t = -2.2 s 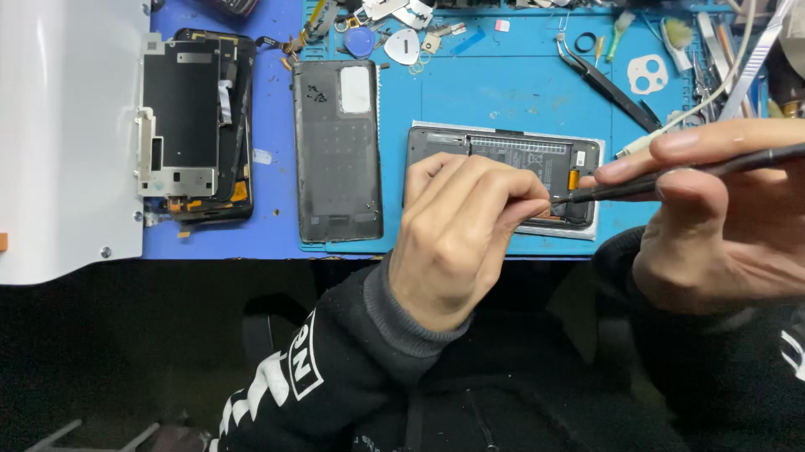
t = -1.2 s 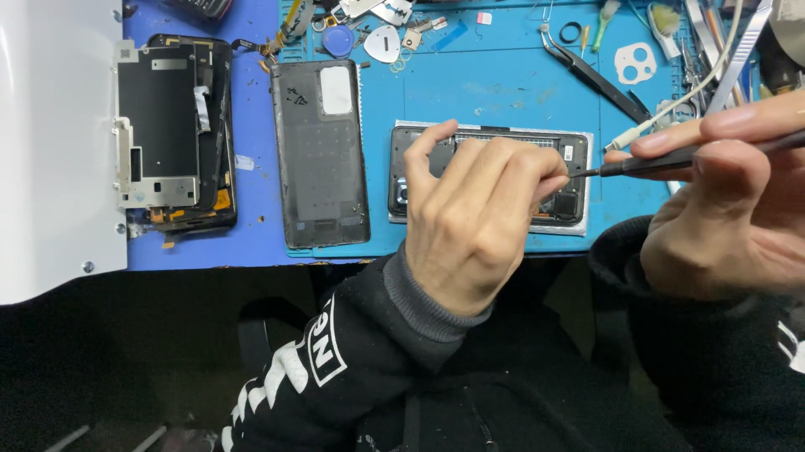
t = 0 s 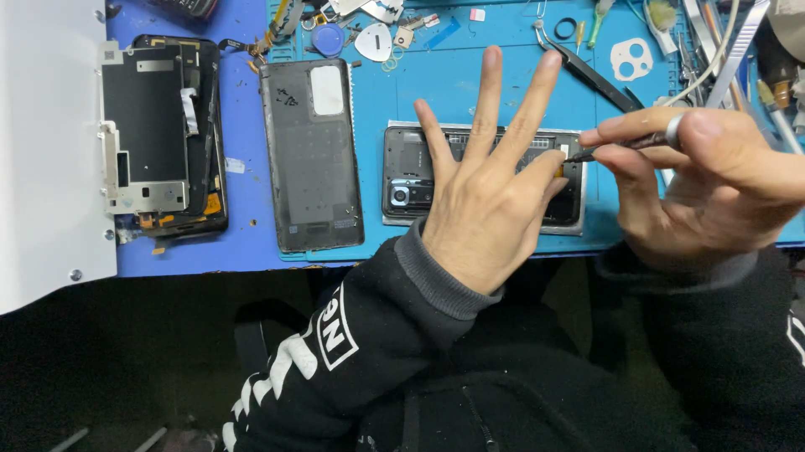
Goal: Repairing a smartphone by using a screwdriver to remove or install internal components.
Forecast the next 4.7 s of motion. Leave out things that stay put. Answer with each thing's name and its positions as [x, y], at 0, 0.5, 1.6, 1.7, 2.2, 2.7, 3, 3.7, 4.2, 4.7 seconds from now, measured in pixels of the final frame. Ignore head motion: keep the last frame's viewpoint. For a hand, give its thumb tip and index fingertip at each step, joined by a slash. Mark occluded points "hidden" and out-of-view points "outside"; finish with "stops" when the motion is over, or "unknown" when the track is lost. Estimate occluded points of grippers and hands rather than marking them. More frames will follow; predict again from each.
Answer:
black precision screwdriver: [626, 144] [614, 133] [692, 134] [700, 138] [712, 140] [696, 144] [682, 140] [687, 135] [641, 135] [640, 136]
left hand: [550, 172]/[548, 178] [537, 229]/[531, 122] [537, 229]/[532, 121] [575, 188]/[562, 116] [570, 149]/[554, 167] [536, 165]/[535, 161] [528, 173]/[545, 146] [557, 169]/[556, 156] [572, 212]/[559, 168] [575, 214]/[561, 163]
right hand: [615, 144]/[711, 100] [645, 127]/[694, 81] [695, 134]/[679, 136] [717, 139]/[703, 137] [722, 144]/[711, 134] [720, 140]/[702, 138] [693, 130]/[679, 132] [686, 119]/[697, 111] [630, 130]/[724, 94] [632, 130]/[729, 101]

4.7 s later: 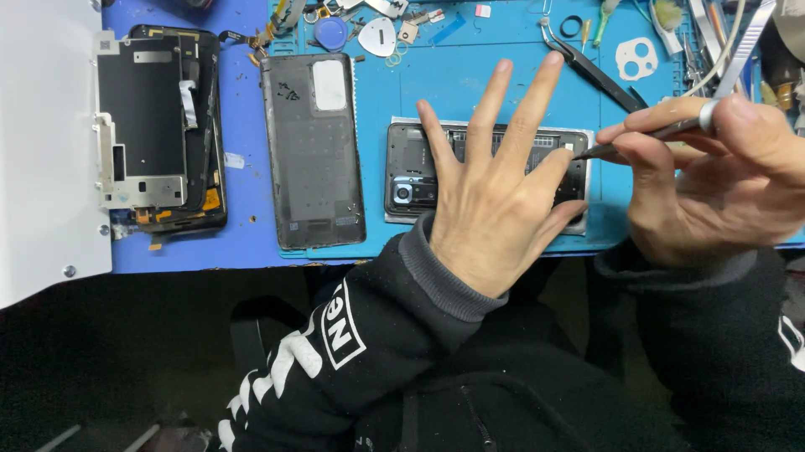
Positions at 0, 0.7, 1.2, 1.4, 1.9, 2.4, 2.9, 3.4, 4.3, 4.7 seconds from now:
black precision screwdriver: [646, 138] [649, 135] [624, 128] [635, 123] [635, 126] [680, 140] [670, 147] [666, 179] [733, 147] [677, 137]
left hand: [578, 216]/[565, 164] [515, 225]/[502, 133] [515, 217]/[498, 124] [514, 219]/[495, 134] [518, 225]/[493, 139] [331, 200]/[328, 188] [325, 224]/[334, 212] [467, 202]/[454, 197] [606, 161]/[594, 155] [576, 171]/[565, 179]
right hand: [637, 133]/[739, 105] [613, 129]/[724, 93] [628, 113]/[686, 94] [635, 132]/[730, 86] [626, 127]/[699, 85] [718, 148]/[691, 137] [696, 148]/[673, 140] [713, 157]/[680, 151] [760, 124]/[723, 135] [648, 136]/[780, 106]

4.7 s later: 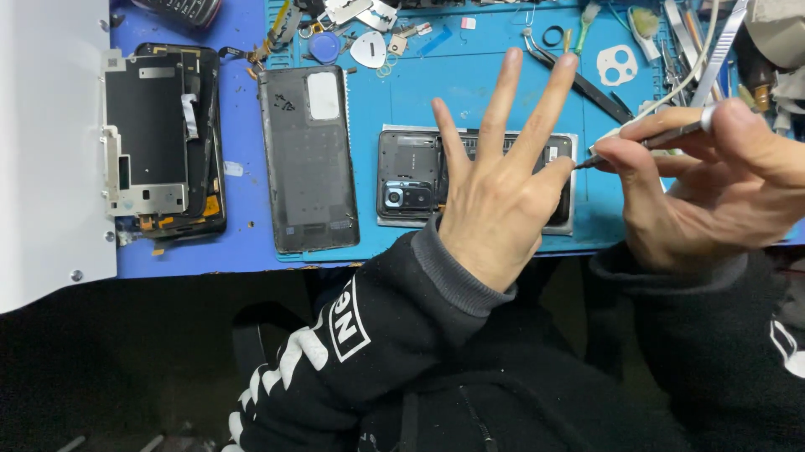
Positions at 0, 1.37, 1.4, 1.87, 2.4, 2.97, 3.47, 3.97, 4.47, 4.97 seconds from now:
black precision screwdriver: [648, 142] [623, 134] [624, 135] [635, 136] [665, 154] [651, 158] [677, 175] [681, 173] [677, 184] [647, 196]
left hand: [558, 176]/[548, 184] [533, 221]/[521, 146] [533, 221]/[521, 146] [535, 222]/[531, 134] [340, 225]/[347, 206] [319, 218]/[322, 223] [500, 207]/[486, 200] [559, 186]/[552, 176] [568, 186]/[560, 181] [555, 199]/[544, 218]
right hand: [623, 142]/[736, 111] [625, 148]/[681, 112] [632, 142]/[670, 117] [621, 139]/[690, 99] [668, 167]/[677, 131] [687, 158]/[671, 143] [723, 186]/[695, 159] [678, 170]/[672, 163] [644, 169]/[672, 155] [653, 193]/[735, 167]

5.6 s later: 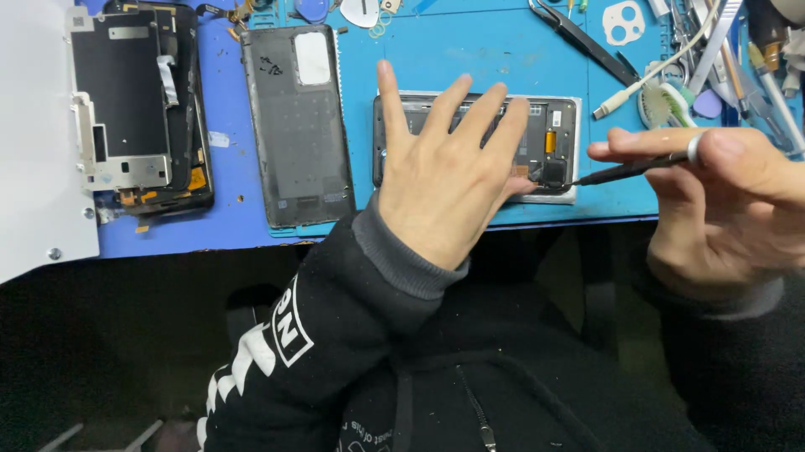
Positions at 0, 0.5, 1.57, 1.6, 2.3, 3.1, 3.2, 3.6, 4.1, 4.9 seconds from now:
black precision screwdriver: [635, 168] [650, 181] [640, 170] [643, 171] [661, 148] [667, 146] [680, 147] [709, 141] [699, 148] [697, 151]
left hand: [523, 184]/[525, 92] [517, 188]/[511, 112] [519, 194]/[515, 107] [519, 193]/[517, 105] [481, 258]/[461, 195] [305, 216]/[308, 221] [307, 218]/[306, 210] [530, 157]/[527, 155] [570, 173]/[564, 162] [546, 170]/[557, 160]
right hand: [667, 165]/[711, 142] [607, 175]/[664, 138] [630, 172]/[705, 132] [619, 171]/[712, 126] [701, 151]/[667, 140] [689, 149]/[673, 139] [702, 141]/[688, 134] [703, 140]/[696, 124] [662, 150]/[673, 135] [673, 147]/[685, 128]

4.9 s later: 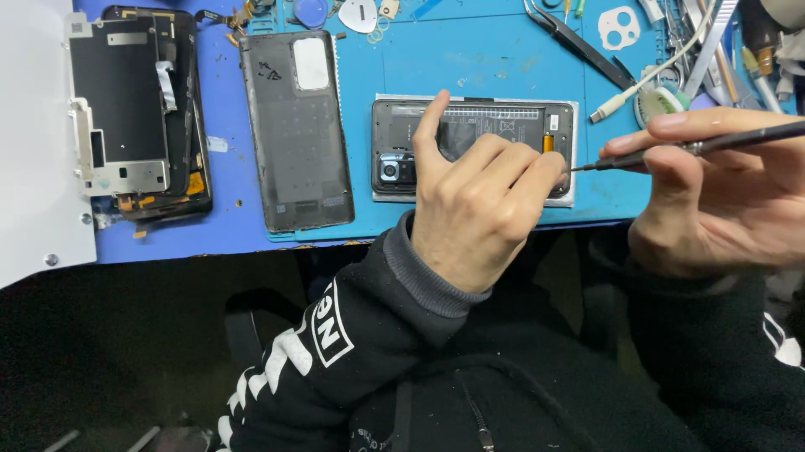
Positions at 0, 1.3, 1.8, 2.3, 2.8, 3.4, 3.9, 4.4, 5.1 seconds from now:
black precision screwdriver: [692, 149] [625, 172] [625, 176] [618, 161] [614, 161] [630, 176] [617, 171] [684, 146] [726, 154]
left hand: [542, 170]/[553, 160] [548, 189]/[554, 167] [518, 193]/[504, 108] [497, 147]/[493, 126] [507, 170]/[495, 125] [510, 181]/[497, 120] [515, 164]/[508, 110] [345, 219]/[340, 199] [327, 211]/[326, 211]
right hand: [668, 146]/[680, 127] [615, 202]/[629, 156] [611, 177]/[704, 141] [610, 167]/[718, 115] [618, 170]/[678, 134] [609, 165]/[730, 114] [595, 167]/[696, 139] [701, 139]/[686, 117] [739, 125]/outside

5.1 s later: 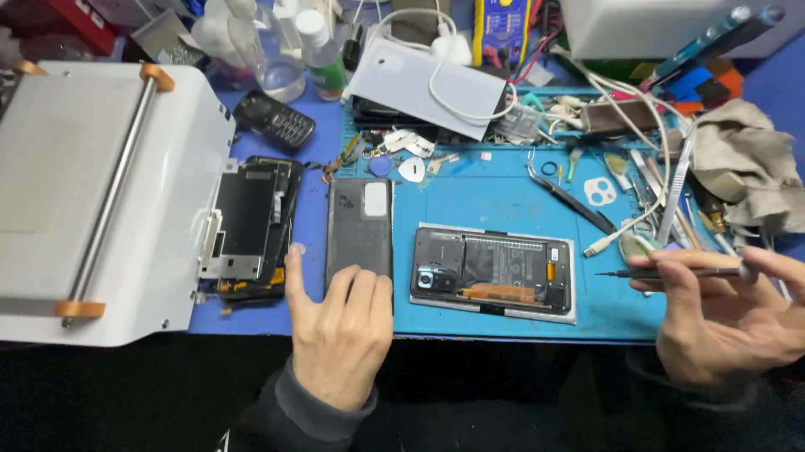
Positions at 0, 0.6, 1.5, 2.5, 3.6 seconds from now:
black precision screwdriver: [679, 272] [654, 273] [665, 235] [603, 215] [597, 219]
left hand: [379, 295]/[378, 295] [545, 280]/[547, 274] [564, 247]/[564, 242] [546, 244]/[548, 240] [538, 311]/[525, 223]
right hand: [682, 252]/[733, 244] [640, 261]/[736, 253] [675, 251]/[789, 221] [590, 218]/[661, 199] [581, 226]/[651, 192]

